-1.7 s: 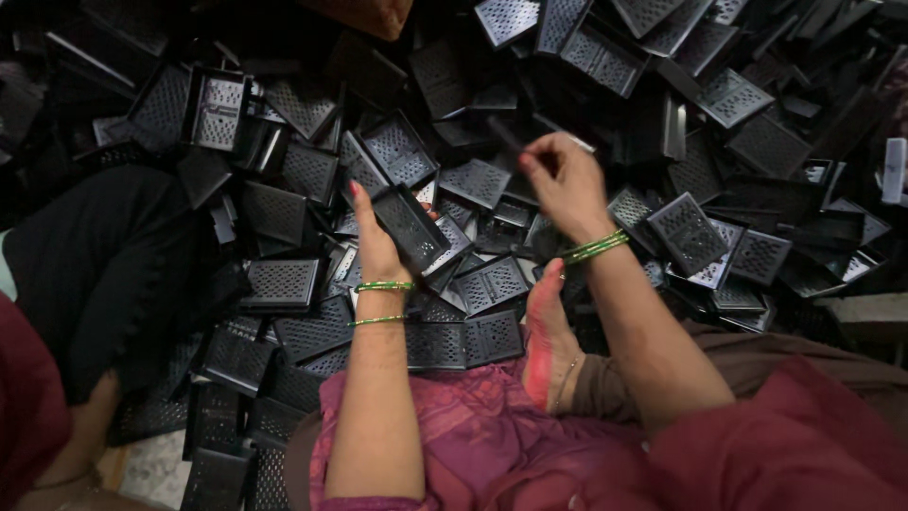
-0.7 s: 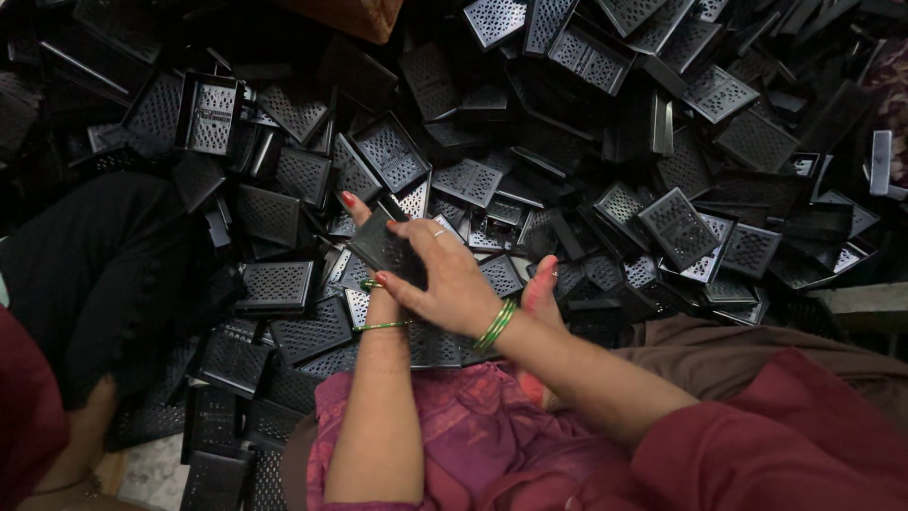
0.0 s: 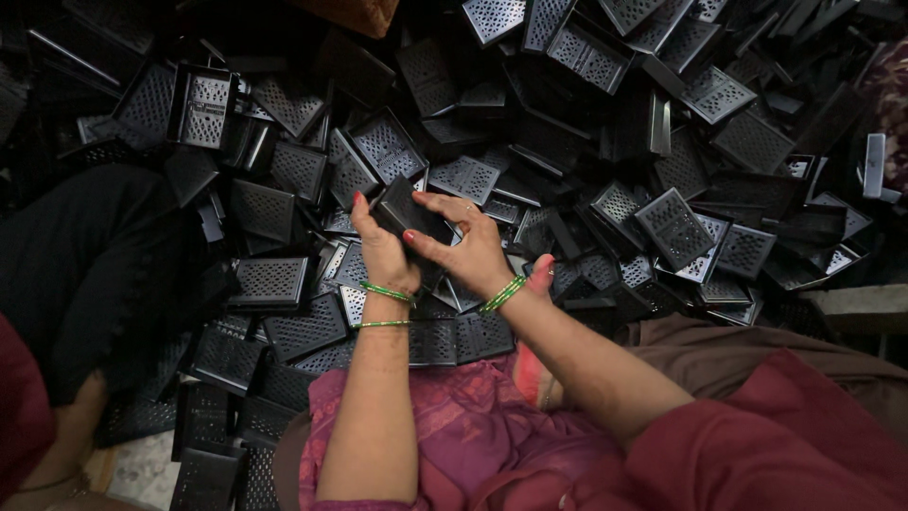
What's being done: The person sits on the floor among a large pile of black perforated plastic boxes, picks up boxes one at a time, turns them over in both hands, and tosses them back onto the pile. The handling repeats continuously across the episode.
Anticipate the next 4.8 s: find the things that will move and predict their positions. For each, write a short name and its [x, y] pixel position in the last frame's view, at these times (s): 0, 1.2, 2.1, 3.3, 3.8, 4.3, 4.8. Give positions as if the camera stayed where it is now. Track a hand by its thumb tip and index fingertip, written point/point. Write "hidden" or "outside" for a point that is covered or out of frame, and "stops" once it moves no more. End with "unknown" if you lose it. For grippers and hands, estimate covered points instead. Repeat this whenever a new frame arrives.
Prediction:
black perforated plastic box half: [402, 227] [427, 237] [390, 215] [428, 208] hidden hidden hidden
black perforated plastic box half: [413, 217] [433, 230] [432, 225] [428, 198] hidden hidden hidden
black perforated plastic box half: [387, 148] [387, 148] [387, 148] [387, 148] [387, 148] [420, 180] [386, 207]
black perforated plastic box half: [427, 77] [427, 77] [427, 77] [427, 77] [427, 77] [430, 117] [434, 156]
left hand: [355, 199]/[401, 191] [386, 190]/[426, 192] [338, 190]/[379, 170] [404, 194]/[404, 207] [427, 224]/[407, 179] [428, 210]/[414, 201] [333, 189]/[359, 178]
right hand: [411, 241]/[420, 202] [452, 206]/[444, 203] [431, 249]/[441, 187] [444, 202]/[446, 194] unknown

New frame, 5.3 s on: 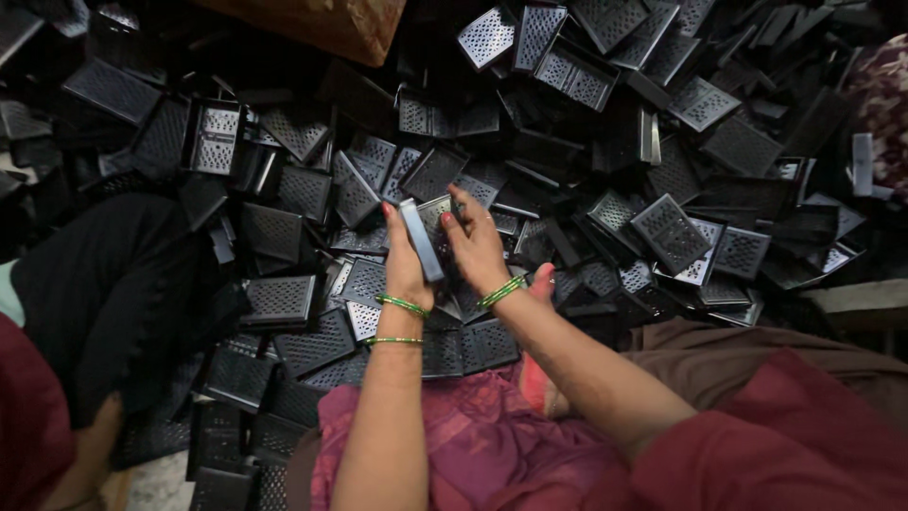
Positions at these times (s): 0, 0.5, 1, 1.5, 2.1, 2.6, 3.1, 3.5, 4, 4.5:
black perforated plastic box half: [420, 240] [421, 238] [409, 229] [415, 221] [421, 237] hidden hidden hidden hidden hidden
black perforated plastic box half: [441, 227] [447, 208] [418, 216] [421, 212] [423, 226] hidden hidden hidden hidden hidden
black perforated plastic box half: hidden hidden hidden hidden hidden [409, 230] [422, 235] [395, 221] [422, 200] [440, 199]
black perforated plastic box half: [433, 173] [433, 173] [433, 173] [433, 173] [433, 173] [433, 173] [433, 173] [432, 174] [442, 195] [449, 185]
left hand: [389, 213]/[437, 210] [372, 207]/[412, 195] [370, 215]/[395, 188] [384, 216]/[404, 193] [399, 218]/[405, 227] [428, 244]/[383, 222] [435, 256]/[400, 238] [406, 239]/[380, 223] [445, 230]/[400, 191] [460, 244]/[426, 197]
right hand: [443, 218]/[450, 191] [429, 224]/[445, 182] [405, 235]/[414, 195] [412, 229]/[424, 194] [441, 215]/[448, 220] unknown

